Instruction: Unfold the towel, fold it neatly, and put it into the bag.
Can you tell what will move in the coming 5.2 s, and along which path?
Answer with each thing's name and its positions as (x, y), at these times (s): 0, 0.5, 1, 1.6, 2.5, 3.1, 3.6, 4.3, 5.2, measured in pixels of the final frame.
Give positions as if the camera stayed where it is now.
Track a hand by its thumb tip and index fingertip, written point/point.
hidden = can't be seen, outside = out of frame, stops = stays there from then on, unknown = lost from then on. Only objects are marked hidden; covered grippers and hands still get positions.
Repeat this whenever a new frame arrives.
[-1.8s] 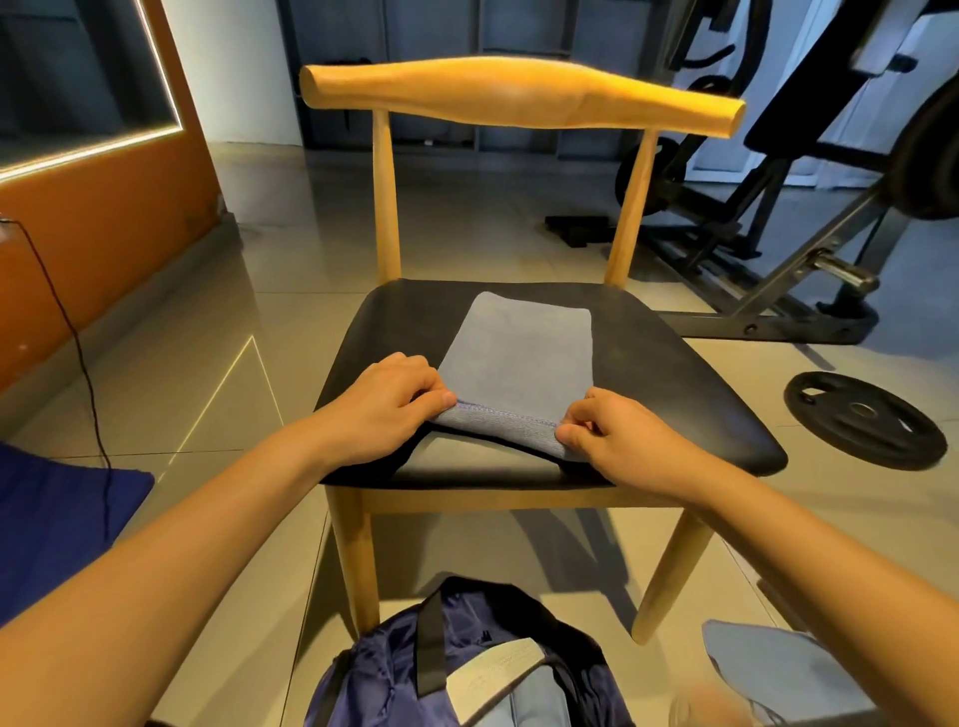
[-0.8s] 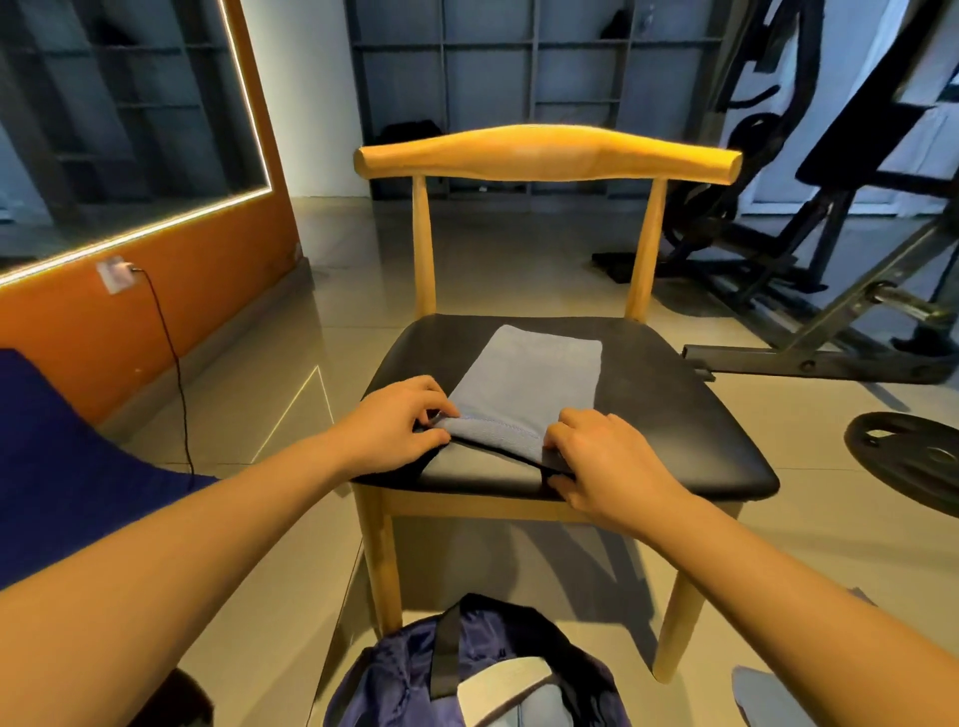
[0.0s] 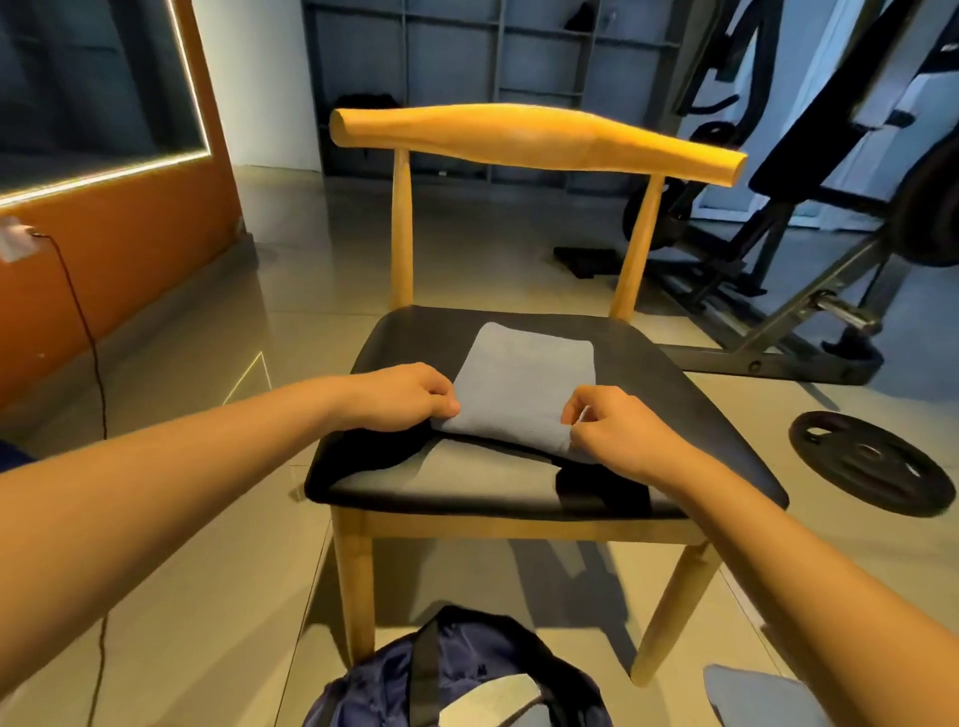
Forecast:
blue-grey towel: (518, 391) (511, 392) (518, 394) (517, 387) (512, 391) (512, 394) (510, 397) (512, 387) (509, 373)
left hand: (458, 403)/(439, 427) (465, 399)/(429, 422) (474, 416)/(462, 421) (477, 392)/(456, 416) (472, 403)/(472, 395) (480, 383)/(484, 384) (489, 401)/(459, 407) (504, 372)/(505, 370) (496, 347)/(502, 357)
right hand: (577, 434)/(565, 432) (569, 426)/(564, 429) (568, 423)/(566, 422) (565, 429)/(576, 434) (544, 428)/(557, 422) (555, 403)/(541, 404) (538, 412)/(539, 412) (528, 378)/(527, 383) (525, 367)/(523, 356)

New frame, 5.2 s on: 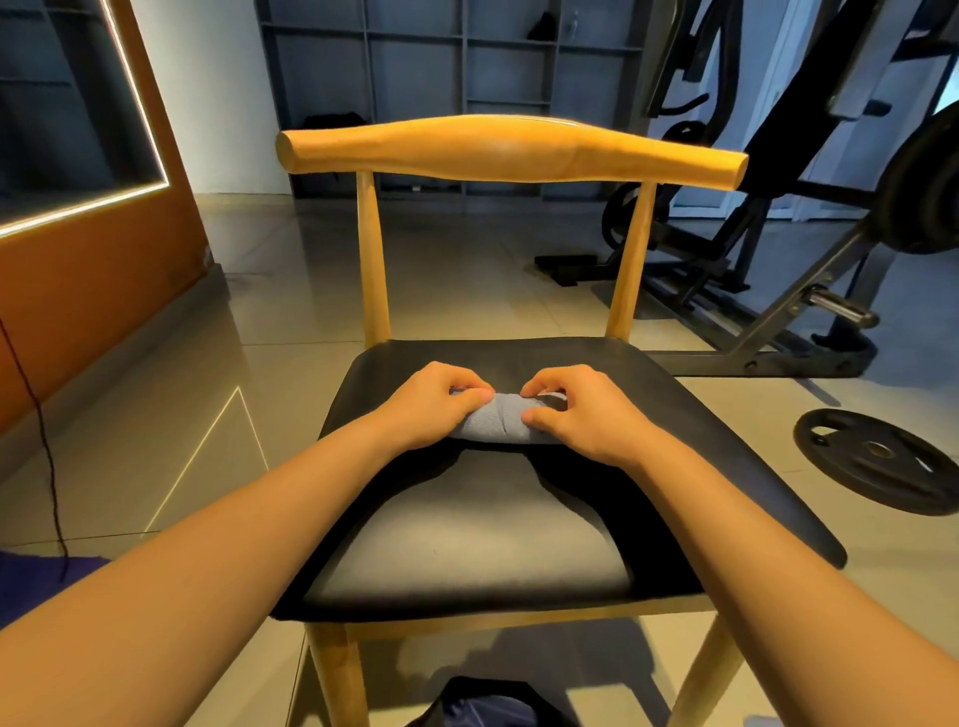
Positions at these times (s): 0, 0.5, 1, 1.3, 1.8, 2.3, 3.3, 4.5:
blue-grey towel: (505, 420) (502, 412) (514, 448) (553, 606) outside outside outside outside
navy duffel bag: (491, 708) (491, 708) (491, 708) (491, 708) (491, 708) outside outside outside
left hand: (488, 390)/(495, 400) (488, 373)/(466, 410) (491, 388)/(457, 424) (538, 492)/(505, 513) outside outside outside outside
right hand: (523, 412)/(519, 398) (529, 384)/(519, 397) (531, 428)/(524, 433) (536, 610)/(520, 500) outside outside outside outside

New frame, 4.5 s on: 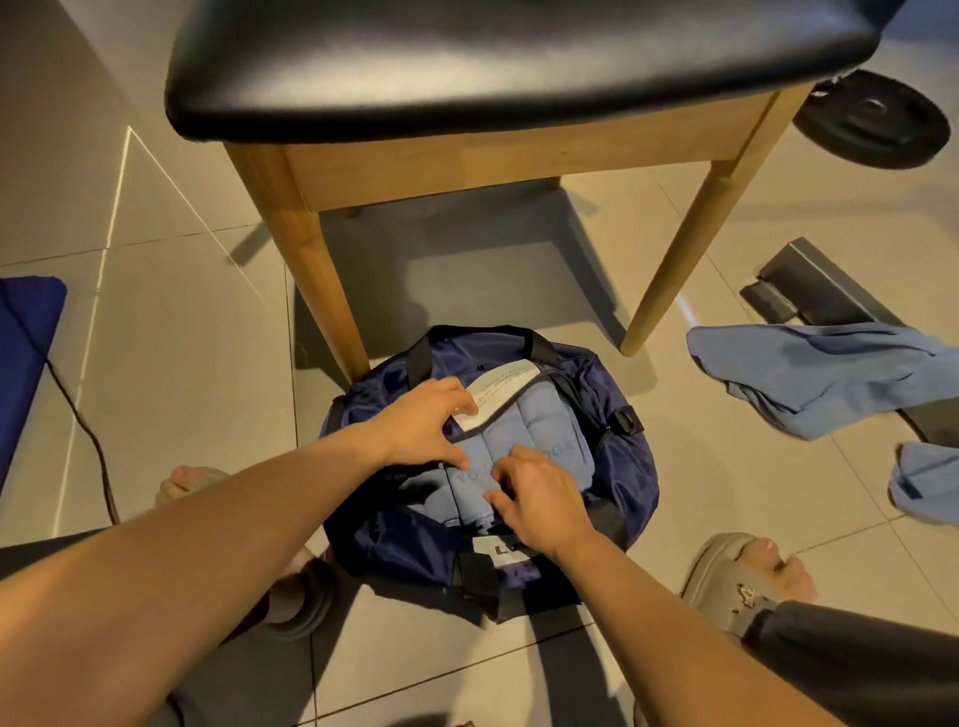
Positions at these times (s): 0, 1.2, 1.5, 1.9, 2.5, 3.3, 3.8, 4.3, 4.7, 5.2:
blue-grey Yoga Fitness towel: (824, 375) (824, 364) (843, 380) (849, 354) outside outside outside outside outside outside
navy duffel bag: (491, 472) (512, 268) stops
left hand: (472, 469)/(472, 411) (748, 383)/(730, 362) (707, 385)/(701, 389) (781, 363)/(762, 334) outside unknown
right hand: (484, 483)/(497, 474) (824, 407)/(827, 372) (796, 425)/(797, 427) (846, 343)/(857, 348) outside outside outside outside outside outside

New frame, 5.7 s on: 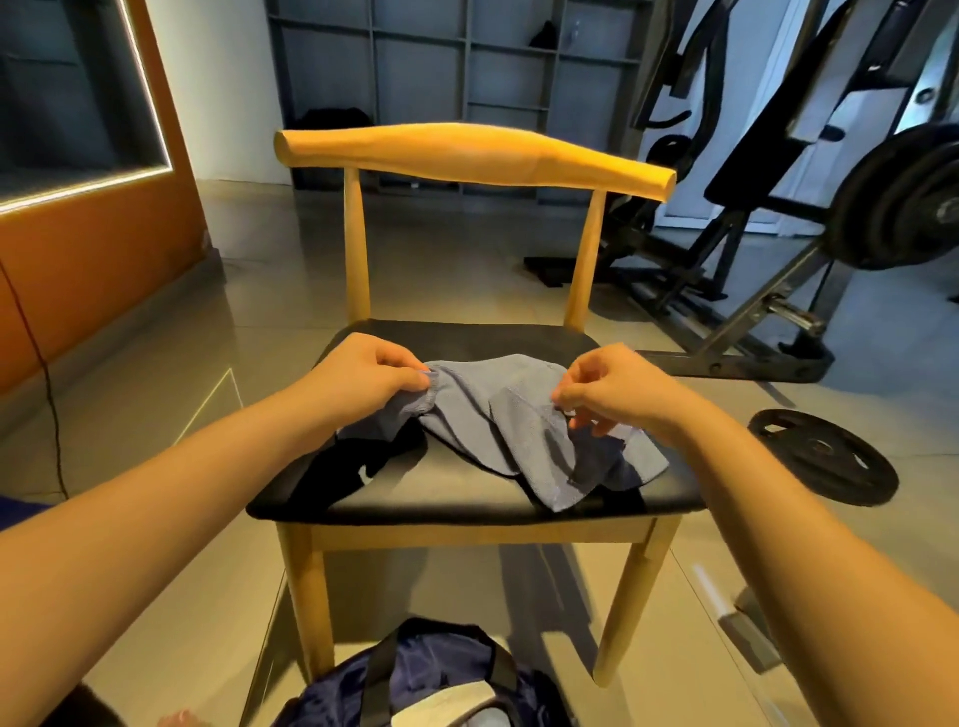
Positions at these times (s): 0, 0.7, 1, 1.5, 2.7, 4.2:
blue-grey Yoga Fitness towel: (502, 420) (499, 404) (495, 385) (498, 384) (511, 392) (546, 413)
left hand: (425, 375)/(434, 384) (385, 263)/(396, 249) (441, 194)/(452, 194) (470, 255)/(485, 265) (492, 339)/(492, 332) (611, 515)/(595, 499)
right hand: (553, 396)/(566, 406) (604, 281)/(596, 293) (556, 239)/(551, 232) (516, 272)/(512, 280) (559, 249)/(550, 260) (623, 325)/(613, 323)

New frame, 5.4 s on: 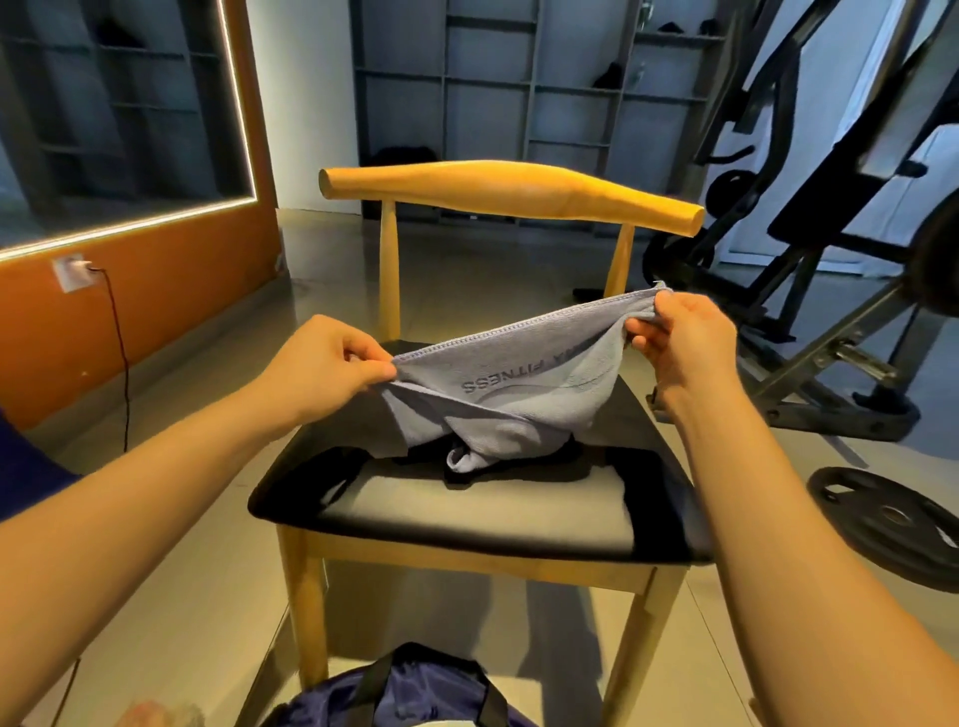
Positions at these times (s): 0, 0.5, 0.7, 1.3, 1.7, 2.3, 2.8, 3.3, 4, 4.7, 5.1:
blue-grey Yoga Fitness towel: (512, 387) (467, 317) (446, 304) (466, 248) (468, 316) (460, 433) (449, 479) (478, 486) (463, 487) stops
left hand: (396, 365)/(401, 370) (315, 211)/(315, 197) (291, 182)/(314, 175) (285, 114)/(306, 105) (341, 165)/(368, 154) (327, 457)/(337, 473) (317, 532)/(323, 544) (497, 410)/(480, 424) (480, 410)/(479, 419) (486, 414)/(471, 400) (491, 417)/(478, 388)
right hand: (661, 297)/(649, 296) (650, 162)/(632, 166) (624, 129)/(609, 141) (693, 63)/(704, 63) (656, 167)/(655, 165) (595, 492)/(593, 506) (587, 552)/(582, 554) (563, 449)/(575, 466) (538, 421)/(541, 428) (529, 420)/(534, 426) (557, 394)/(569, 395)

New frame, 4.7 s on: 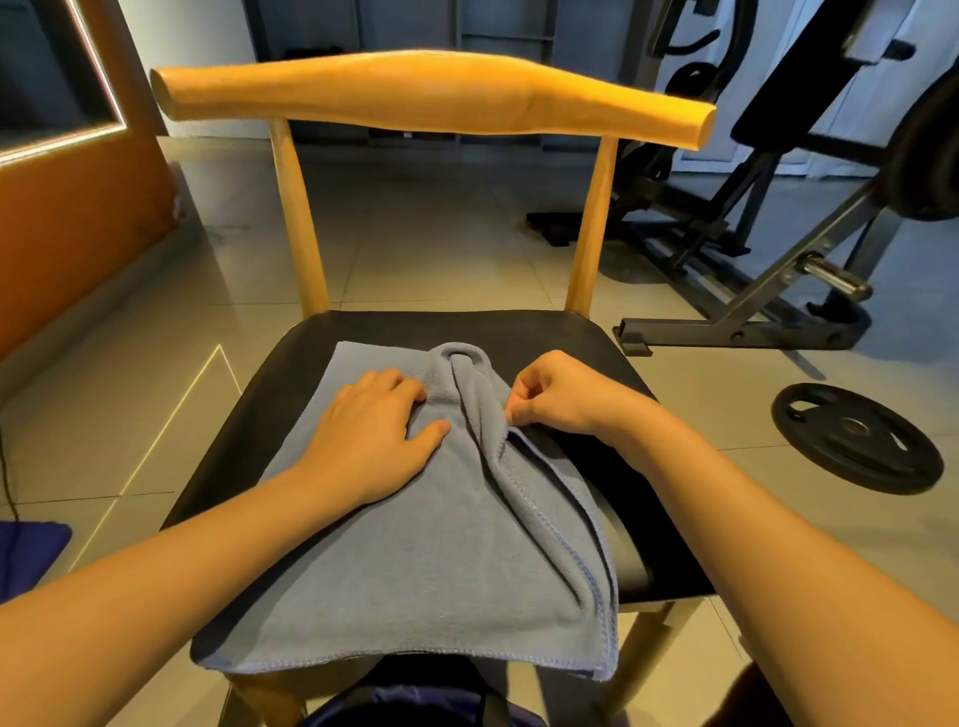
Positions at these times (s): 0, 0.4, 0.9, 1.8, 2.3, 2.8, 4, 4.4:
blue-grey Yoga Fitness towel: (427, 513) (428, 514) (427, 511) (430, 502) (439, 483) stops
left hand: (450, 416)/(429, 394) (457, 420)/(435, 376) (459, 421)/(440, 377) (348, 350)/(354, 353) (343, 326)/(340, 332) (333, 321)/(326, 329) (433, 376)/(418, 338) (352, 340)/(341, 323)
right hand: (505, 416)/(512, 424) (538, 379)/(552, 376) (583, 362)/(589, 370) (520, 366)/(553, 378) (566, 330)/(569, 344) (550, 323)/(556, 339) (551, 380)/(575, 384) (540, 331)/(548, 333)

